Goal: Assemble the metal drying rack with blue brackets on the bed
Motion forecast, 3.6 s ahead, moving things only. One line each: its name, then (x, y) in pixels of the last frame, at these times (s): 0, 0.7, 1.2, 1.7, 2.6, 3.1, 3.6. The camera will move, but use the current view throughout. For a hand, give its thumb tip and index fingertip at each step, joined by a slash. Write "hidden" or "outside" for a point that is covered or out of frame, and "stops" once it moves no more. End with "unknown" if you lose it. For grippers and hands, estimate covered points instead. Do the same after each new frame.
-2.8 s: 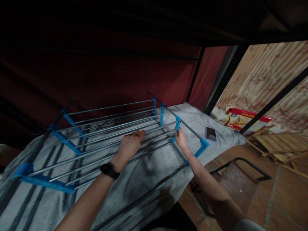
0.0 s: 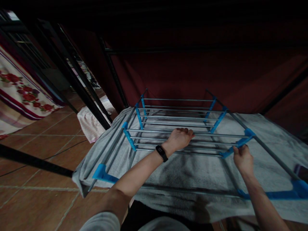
left hand: (194, 137)/(190, 135) (194, 136)/(190, 134) (193, 136)/(189, 134) (191, 137)/(188, 135) (181, 148)/(186, 138) (98, 127)/(103, 129) (127, 122)/(129, 125)
right hand: (234, 148)/(237, 149) (234, 148)/(236, 149) (234, 149)/(235, 149) (233, 148)/(234, 148) (233, 148)/(234, 149) (215, 161)/(212, 156) (160, 135)/(157, 132)

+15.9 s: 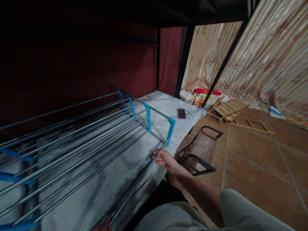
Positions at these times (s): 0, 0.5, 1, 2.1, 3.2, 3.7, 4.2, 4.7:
metal drying rack with blue brackets: (94, 148) (94, 148) (94, 148) (94, 148) (84, 163) (85, 161) (87, 161) (92, 159)
thin metal rod: (137, 183) (138, 182) (133, 182) (122, 209) (120, 206) (123, 202) (125, 200) (123, 198)
right hand: (157, 153)/(154, 154) (157, 153)/(154, 154) (156, 154)/(154, 160) outside outside outside outside unknown

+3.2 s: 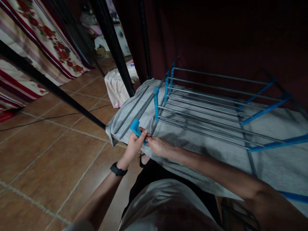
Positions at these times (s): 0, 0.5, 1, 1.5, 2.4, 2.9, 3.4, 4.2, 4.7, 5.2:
metal drying rack with blue brackets: (209, 120) (210, 119) (210, 120) (210, 121) hidden hidden (204, 119) (198, 114) stops
thin metal rod: (193, 163) (193, 163) (193, 163) (192, 160) (191, 156) (191, 157) (198, 159) (192, 158) (192, 158) hidden
left hand: (149, 129)/(149, 135) (148, 129)/(149, 134) (147, 129)/(148, 135) (149, 134)/(149, 129) unknown

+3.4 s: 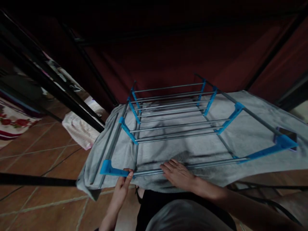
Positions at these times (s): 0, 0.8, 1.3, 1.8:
left hand: (133, 172)/(133, 173) (121, 165)/(120, 162) (126, 163)/(126, 158) (125, 163)/(126, 157)
right hand: (164, 176)/(160, 170) (177, 113)/(175, 114) (167, 125)/(167, 127) (162, 127)/(162, 128)

